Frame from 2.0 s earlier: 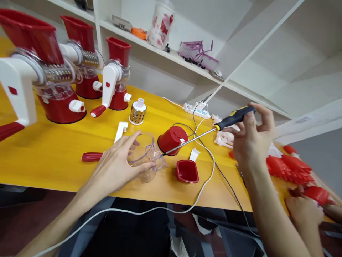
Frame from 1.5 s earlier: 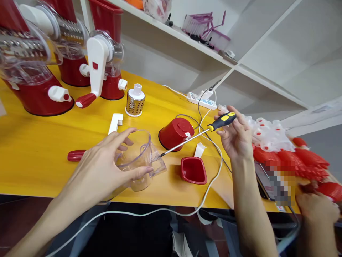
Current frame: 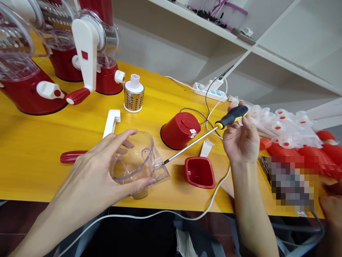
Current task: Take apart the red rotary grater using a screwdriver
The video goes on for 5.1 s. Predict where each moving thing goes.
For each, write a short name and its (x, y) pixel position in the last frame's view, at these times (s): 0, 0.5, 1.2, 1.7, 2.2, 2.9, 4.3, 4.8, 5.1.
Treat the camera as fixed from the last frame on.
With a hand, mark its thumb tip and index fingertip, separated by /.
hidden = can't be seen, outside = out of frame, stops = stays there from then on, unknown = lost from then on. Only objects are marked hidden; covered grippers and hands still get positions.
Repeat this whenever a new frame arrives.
black and yellow screwdriver: (213, 130) (224, 135) (225, 131) (220, 131) (221, 131) (225, 136) (217, 133) (216, 134) (218, 136)
clear plastic grater housing: (138, 163) (141, 167) (142, 161) (142, 162) (143, 165) (144, 164) (147, 169) stops
left hand: (148, 174)/(135, 132) (149, 182)/(142, 133) (152, 172)/(140, 129) (151, 174)/(140, 131) (150, 173)/(142, 134) (153, 176)/(143, 134) (152, 178)/(147, 137) stops
right hand: (245, 117)/(239, 110) (270, 114)/(266, 101) (266, 117)/(262, 102) (255, 117)/(253, 103) (255, 117)/(258, 103) (271, 112)/(258, 105) (248, 121)/(252, 110) (248, 118)/(242, 114) (253, 116)/(244, 113)

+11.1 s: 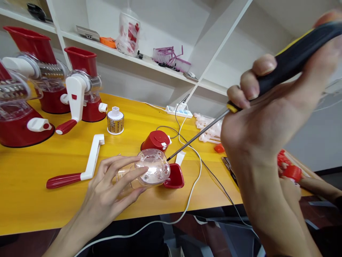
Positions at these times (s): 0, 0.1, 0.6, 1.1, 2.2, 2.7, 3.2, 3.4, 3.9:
black and yellow screwdriver: hidden (231, 108) (219, 122) (216, 122) (212, 141) (210, 142) (209, 140) (209, 142) (206, 141)
clear plastic grater housing: (142, 171) (143, 171) (144, 173) (142, 172) (128, 154) (130, 151) (131, 155) (129, 148) (143, 150)
left hand: (137, 182)/(145, 170) (138, 182)/(145, 170) (140, 184)/(143, 159) (137, 182)/(141, 164) (140, 170)/(144, 138) (145, 164)/(146, 139) (146, 171)/(145, 137) (142, 166)/(146, 135) (147, 162)/(130, 132)

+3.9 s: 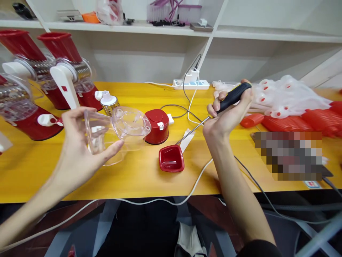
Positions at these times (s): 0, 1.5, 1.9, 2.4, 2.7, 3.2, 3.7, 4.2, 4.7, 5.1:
black and yellow screwdriver: (214, 114) (210, 166) (225, 176) (210, 166) (210, 167) (211, 161) (212, 149) (225, 153) (244, 169) (229, 156)
clear plastic grater housing: (116, 132) (126, 138) (126, 138) (126, 138) (119, 134) (121, 119) (133, 110) (135, 112) stops
red square food pusher: (172, 158) (174, 160) (181, 160) (174, 159) (174, 158) (175, 146) (180, 135) (183, 136) stops
red round grater base: (157, 126) (157, 126) (157, 126) (157, 126) (157, 126) (157, 126) (157, 126) (157, 126) (157, 126) (163, 122)
left hand: (126, 145)/(100, 114) (157, 162)/(159, 165) (175, 160)/(178, 156) (110, 160)/(87, 128) (116, 152)/(99, 131) (133, 133)/(111, 117) (146, 124)/(125, 105) (145, 132)/(124, 112) (142, 145)/(132, 131) (166, 139)/(174, 122)
right hand: (253, 88)/(242, 85) (175, 175)/(176, 155) (183, 184)/(194, 166) (174, 174)/(178, 159) (174, 171)/(176, 157) (173, 155)/(180, 145) (174, 141)/(185, 134) (182, 137)/(194, 131) (208, 153)/(220, 156) (190, 148)/(188, 132)

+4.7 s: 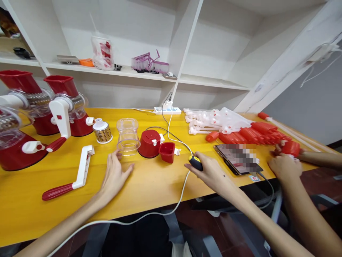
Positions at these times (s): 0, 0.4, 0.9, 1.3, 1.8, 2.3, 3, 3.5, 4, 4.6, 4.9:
black and yellow screwdriver: (209, 171) (200, 164) (195, 162) (193, 155) (191, 148) (202, 161) (186, 102) (197, 94) (186, 97) (186, 102) (197, 103)
clear plastic grater housing: (128, 136) (128, 136) (128, 135) (132, 130) (134, 125) (134, 125) (131, 122) (126, 125) (133, 139) (138, 135) (137, 135)
red square food pusher: (167, 152) (167, 151) (167, 149) (169, 143) (169, 137) stops
red round grater base: (150, 143) (151, 142) (153, 133) stops
left hand: (133, 163)/(124, 152) (153, 155)/(158, 141) (139, 157)/(120, 140) (145, 147)/(127, 133) (144, 141)/(127, 130) (140, 141)/(129, 130) (141, 132)/(123, 120) (126, 132)/(113, 120) (119, 141)/(112, 122) (141, 149)/(137, 128) (142, 154)/(132, 128)
right hand: (185, 164)/(194, 164) (173, 161)/(170, 148) (170, 159)/(169, 153) (170, 152)/(171, 148) (170, 143)/(171, 140) (178, 156)/(179, 154) (213, 79)/(197, 97) (220, 73)/(204, 93) (216, 70)/(205, 82) (222, 66)/(205, 81) (239, 63)/(212, 73)

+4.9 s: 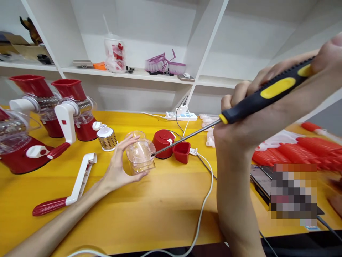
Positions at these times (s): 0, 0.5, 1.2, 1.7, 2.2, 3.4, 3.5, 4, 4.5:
black and yellow screwdriver: (229, 116) (221, 119) (229, 118) hidden hidden (209, 114) (211, 115) (206, 115) (224, 128)
clear plastic grater housing: (139, 153) (135, 159) (137, 154) (135, 158) (133, 154) (144, 156) stops
left hand: (145, 172)/(136, 140) (137, 163)/(127, 135) (143, 172)/(130, 140) (143, 175)/(132, 147) (143, 169)/(129, 144) (145, 173)/(139, 142) (145, 173)/(138, 142) (145, 174)/(138, 142) (142, 175)/(136, 140)
right hand: (340, 46)/(264, 69) (334, 62)/(273, 84) outside/(290, 80) unknown

